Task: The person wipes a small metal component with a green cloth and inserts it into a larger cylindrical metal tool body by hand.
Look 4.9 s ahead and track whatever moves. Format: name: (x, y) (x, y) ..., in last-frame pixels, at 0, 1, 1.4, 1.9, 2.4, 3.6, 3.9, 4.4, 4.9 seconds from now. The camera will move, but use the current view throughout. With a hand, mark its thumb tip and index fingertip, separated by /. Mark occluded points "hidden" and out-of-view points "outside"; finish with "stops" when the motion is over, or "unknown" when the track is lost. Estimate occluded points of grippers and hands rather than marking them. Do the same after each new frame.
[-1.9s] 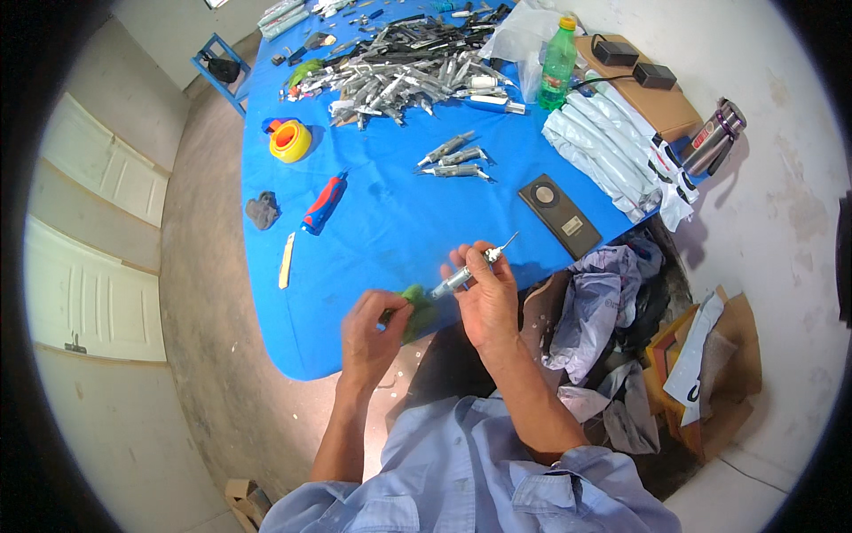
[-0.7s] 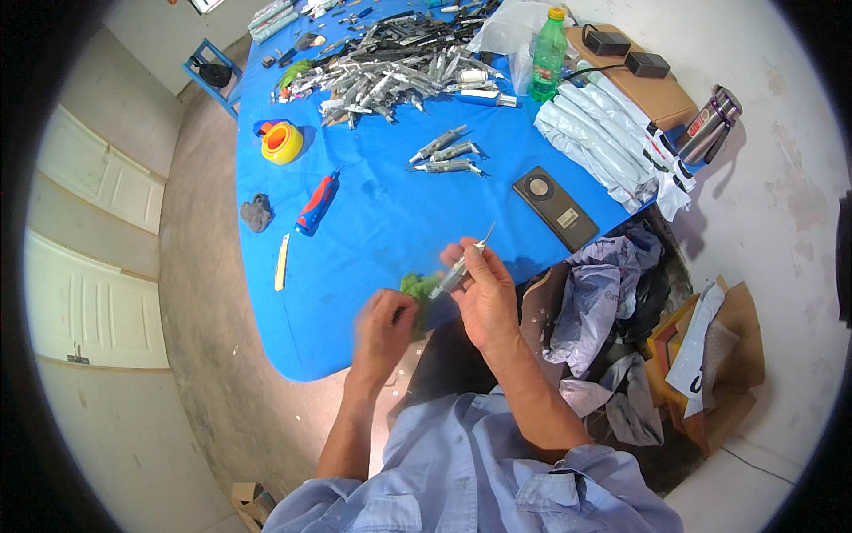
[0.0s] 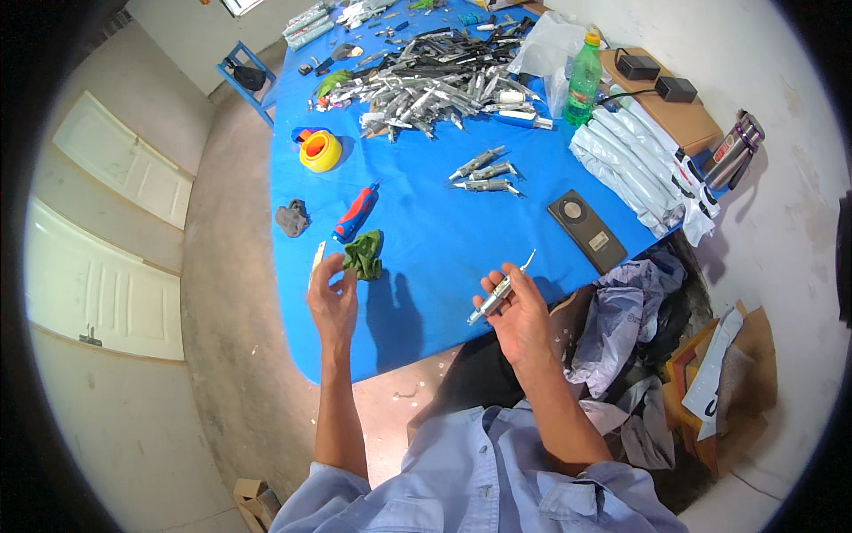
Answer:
silver cylindrical metal tool: (497, 294) (421, 313) (306, 328) (378, 418) hidden hidden hidden hidden hidden
silver cylindrical metal tool: (487, 185) (487, 185) (487, 185) (487, 185) (487, 185) (487, 185) (487, 185) (492, 189) (476, 237)
left hand: (349, 270)/(342, 258) (412, 338)/(414, 332) (309, 342)/(317, 341) (379, 414)/(382, 420) (279, 341)/(280, 350) (392, 249)/(381, 236) (429, 232)/(421, 219) (477, 201)/(474, 186) (467, 250)/(461, 242)
right hand: (516, 270)/(504, 268) (424, 308)/(415, 303) (464, 283)/(458, 279) (521, 267)/(523, 253) (518, 269)/(521, 255) (496, 277)/(494, 267) (494, 277)/(494, 268) (492, 277)/(492, 268) (494, 273)/(497, 262)

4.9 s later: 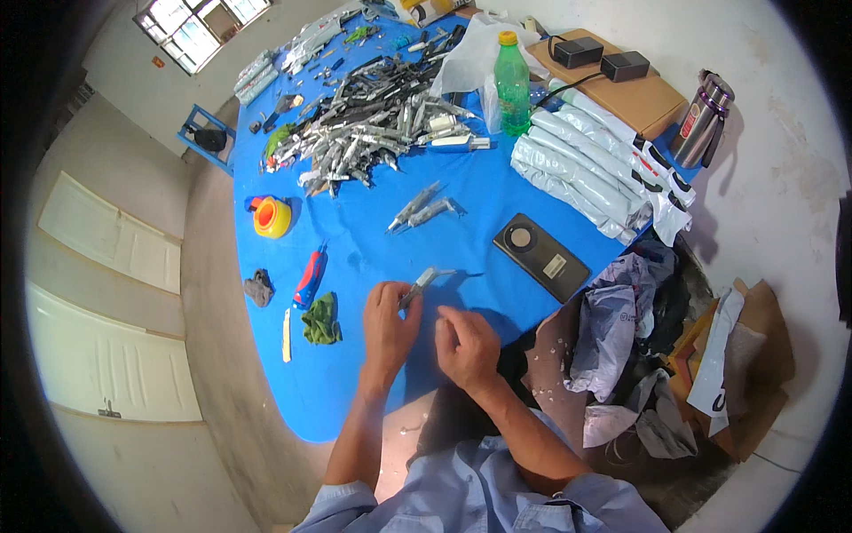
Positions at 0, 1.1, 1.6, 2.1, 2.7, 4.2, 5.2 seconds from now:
silver cylindrical metal tool: (417, 288) (449, 390) (446, 392) (448, 394) (449, 394) (451, 398) (458, 399)
left hand: (414, 300)/(406, 293) (456, 413)/(453, 400) (455, 412)/(458, 408) (459, 414)/(462, 414) (461, 413)/(466, 412) (464, 419)/(463, 423) (445, 415)/(438, 399)
right hand: (441, 323)/(442, 310) (448, 399)/(448, 389) (449, 402)/(449, 391) (452, 403)/(450, 391) (452, 403)/(451, 391) (456, 409)/(453, 396) (453, 410)/(456, 389)

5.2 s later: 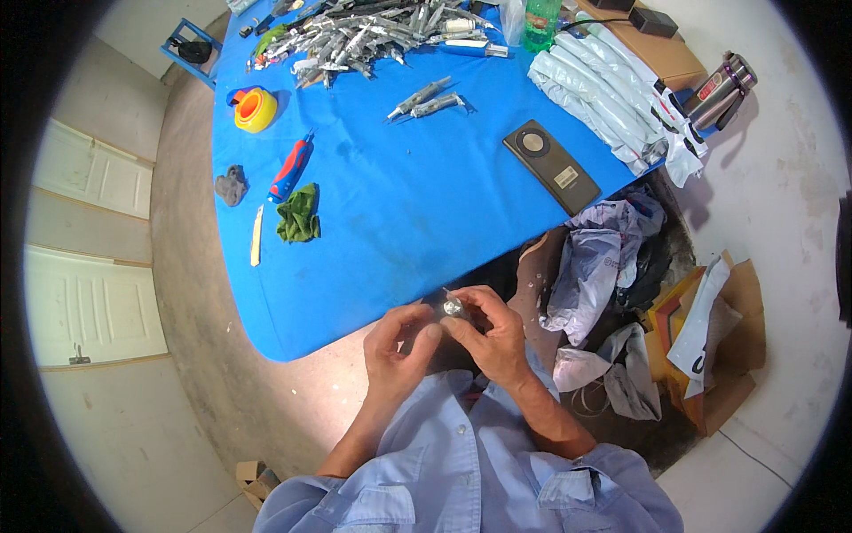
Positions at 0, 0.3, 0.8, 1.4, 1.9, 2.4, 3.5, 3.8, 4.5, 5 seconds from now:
silver cylindrical metal tool: (453, 308) (452, 312) (452, 317) (450, 319) (449, 321) (445, 326) stops
right hand: (445, 322)/(450, 298) (444, 324)/(450, 300) (441, 329)/(446, 305) (442, 333)/(442, 306) (442, 335)/(441, 306) (445, 339)/(435, 310) stops

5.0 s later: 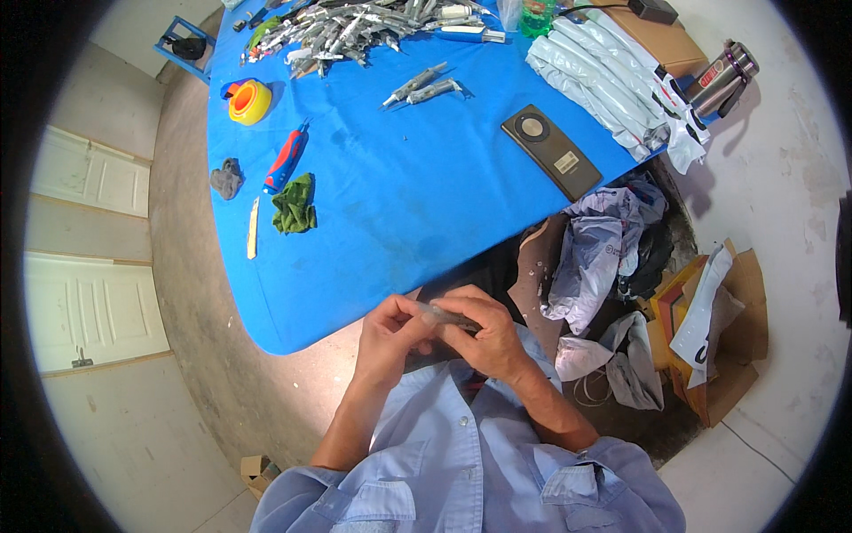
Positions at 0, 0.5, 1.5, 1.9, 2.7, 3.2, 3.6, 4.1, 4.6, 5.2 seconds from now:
silver cylindrical metal tool: (445, 317) (445, 319) (447, 319) (448, 314) (442, 320) (439, 321) (447, 302) (445, 304) (443, 315) (464, 225)
left hand: (426, 313)/(422, 314) (423, 313)/(424, 319) (425, 320)/(422, 324) (433, 315)/(427, 322) (424, 318)/(419, 322) (427, 316)/(422, 322) (427, 309)/(427, 317) (436, 308)/(432, 316) (433, 314)/(427, 323) (320, 264)/(326, 275)
right hand: (444, 328)/(437, 303) (442, 330)/(435, 307) (447, 333)/(434, 312) (451, 329)/(433, 312) (443, 331)/(428, 305) (440, 330)/(431, 308) (452, 314)/(435, 294) (449, 320)/(437, 299) (448, 323)/(434, 300) (461, 226)/(457, 207)

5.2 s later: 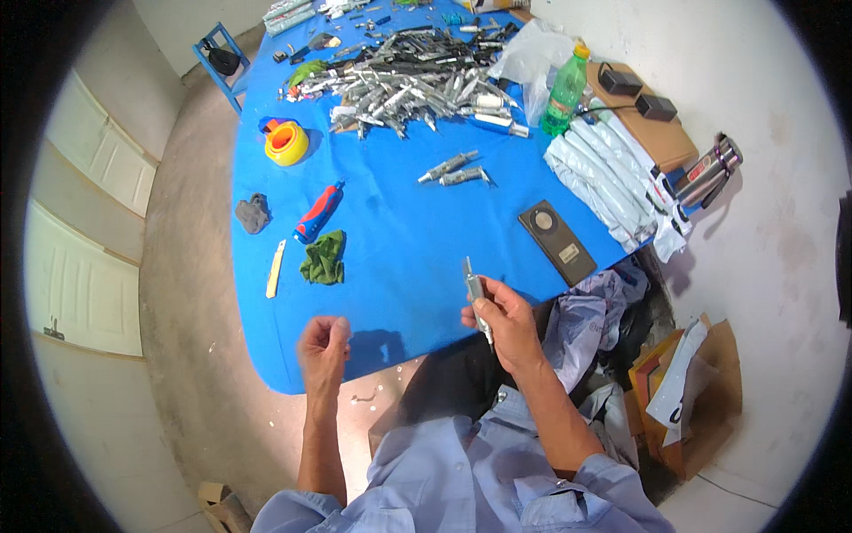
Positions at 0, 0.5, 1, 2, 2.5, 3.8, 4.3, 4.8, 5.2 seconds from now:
green cloth: (324, 259) (324, 259) (324, 259) (324, 259) (324, 259) (472, 295) (472, 307) (485, 324) (467, 298)
silver cylindrical metal tool: (477, 300) (480, 272) (477, 276) (470, 271) (458, 274) (452, 282) (458, 292) (460, 310) (458, 315)
left hand: (341, 317)/(344, 328) (273, 300)/(287, 306) (279, 299)/(287, 302) (279, 296)/(283, 306) (305, 289)/(297, 287) (454, 304)/(456, 289) (462, 309)/(463, 295) (478, 338)/(477, 325) (454, 304)/(451, 300)
right hand: (475, 300)/(471, 283) (481, 267)/(470, 258) (485, 272)/(471, 257) (478, 274)/(463, 256) (465, 280)/(460, 262) (461, 306)/(471, 280) (475, 327)/(482, 304) (475, 339)/(471, 343) (472, 341)/(458, 352)

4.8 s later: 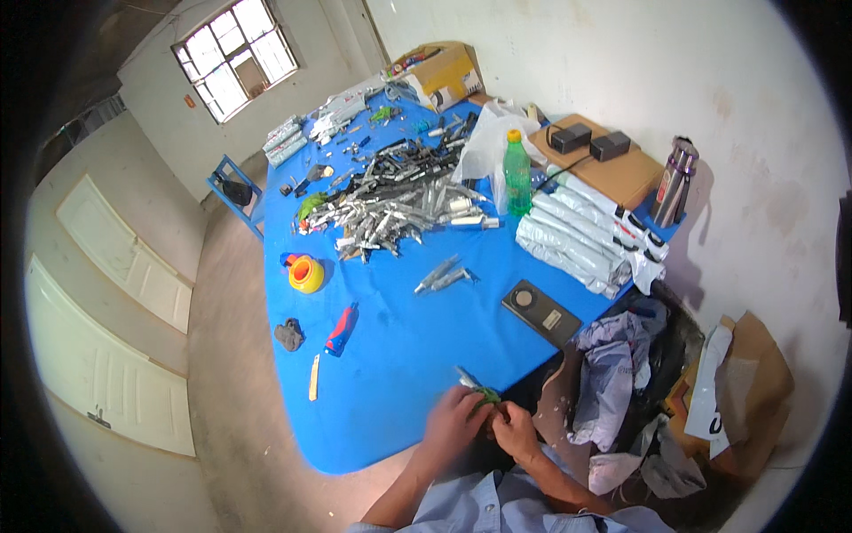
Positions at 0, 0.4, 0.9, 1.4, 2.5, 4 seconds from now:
green cloth: (487, 396) (468, 378) (485, 394) (469, 378) (467, 377) (462, 381)
left hand: (487, 408)/(484, 398) (462, 384)/(459, 381) (479, 402)/(476, 398) (463, 376)/(461, 375) (464, 385)/(463, 385) (456, 382)/(453, 380)
right hand: (494, 410)/(492, 414) (487, 412)/(478, 423) stops

